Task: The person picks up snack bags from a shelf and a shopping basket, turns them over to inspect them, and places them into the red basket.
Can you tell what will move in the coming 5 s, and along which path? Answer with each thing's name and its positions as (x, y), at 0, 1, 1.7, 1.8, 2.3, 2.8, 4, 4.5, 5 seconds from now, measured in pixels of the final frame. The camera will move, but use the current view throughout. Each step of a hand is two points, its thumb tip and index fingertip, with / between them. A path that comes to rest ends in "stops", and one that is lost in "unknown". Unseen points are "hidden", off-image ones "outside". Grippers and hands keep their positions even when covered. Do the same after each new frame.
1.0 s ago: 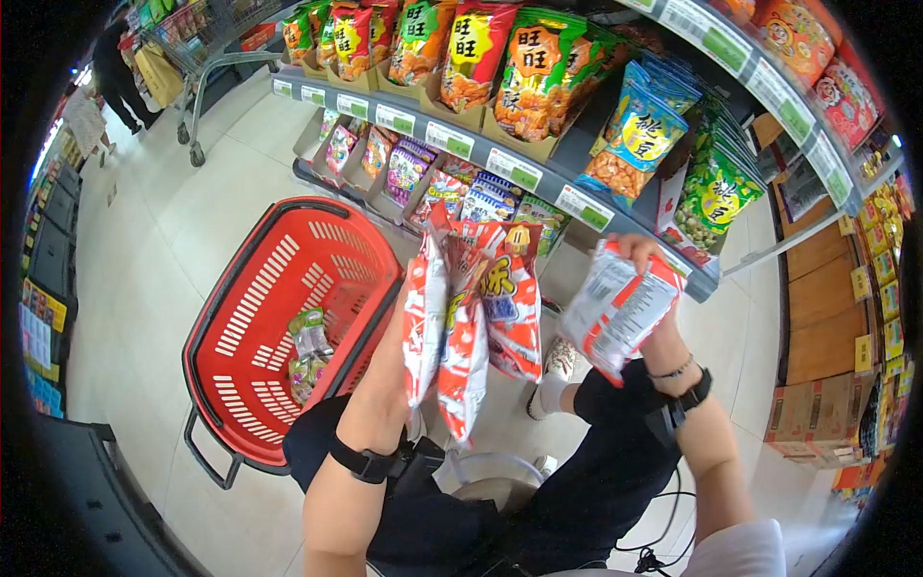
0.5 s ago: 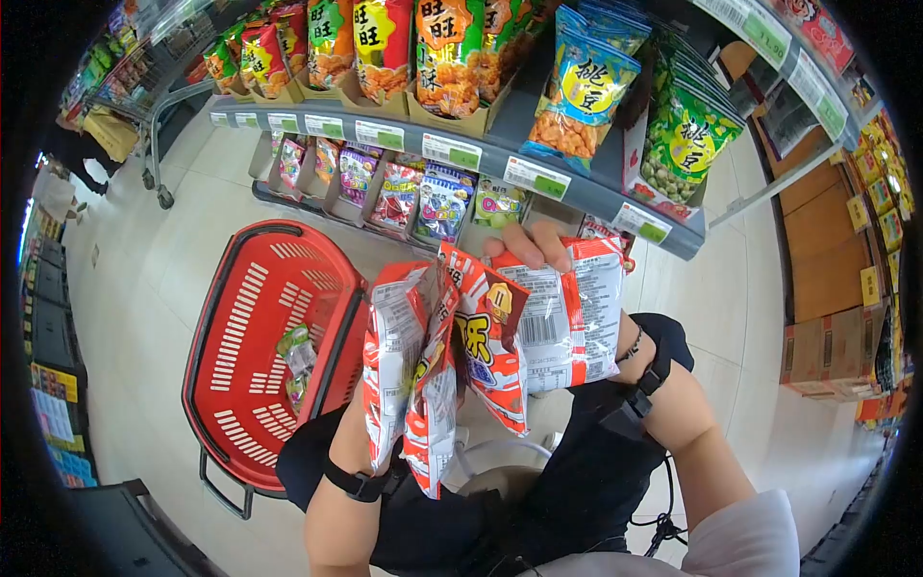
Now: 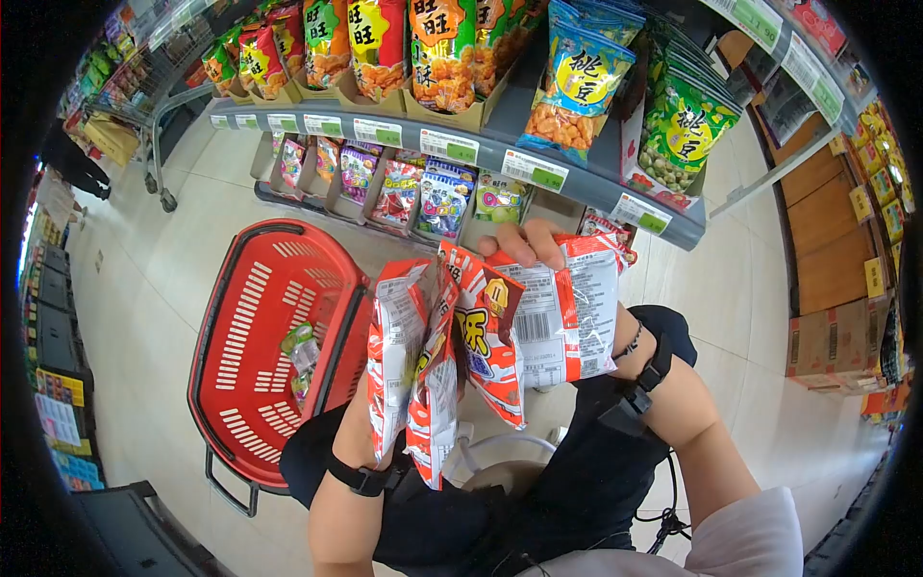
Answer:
red and white snack bag: (560, 312) (521, 282) (551, 231) (554, 227) (557, 227) (562, 230) (528, 204) hidden hidden
bunch of red and white snack bags: (414, 361) (420, 326) (388, 306) (390, 302) (392, 302) (390, 310) (446, 288) (481, 281) (525, 252)
red and white snack bag: (487, 332) (473, 305) (447, 256) (449, 258) (446, 250) (441, 255) (490, 254) (569, 241) (554, 224)
left hand: (440, 353)/(470, 332) (363, 284)/(431, 270) (388, 293)/(413, 278) (385, 284)/(408, 272) (352, 269)/(399, 261) (343, 273)/(400, 264) (392, 249)/(438, 238) (440, 248)/(472, 244) (521, 233)/(514, 242)
right hand: (574, 271)/(563, 268) (526, 252)/(531, 249) (568, 202)/(568, 196) (564, 197)/(565, 190) (555, 195)/(557, 189) (551, 189)/(554, 181) (495, 233)/(469, 256) (569, 224)/(578, 220) (570, 232)/(576, 214)

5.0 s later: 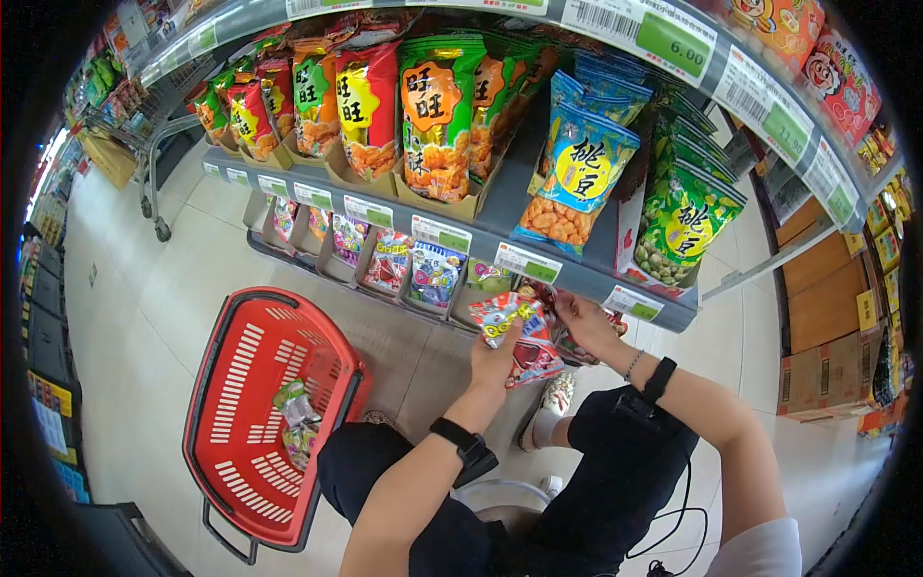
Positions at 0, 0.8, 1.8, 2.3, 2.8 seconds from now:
bunch of red and white snack bags: (516, 335) (473, 323) (539, 315) stops
left hand: (513, 319)/(505, 323) (474, 316)/(465, 317) (531, 329)/(519, 314) (554, 343)/(537, 321) (541, 358)/(537, 345)
right hand: (562, 310)/(568, 289) (547, 290)/(552, 276) (571, 307)/(570, 305) (569, 307)/(572, 298) (526, 306)/(529, 274)

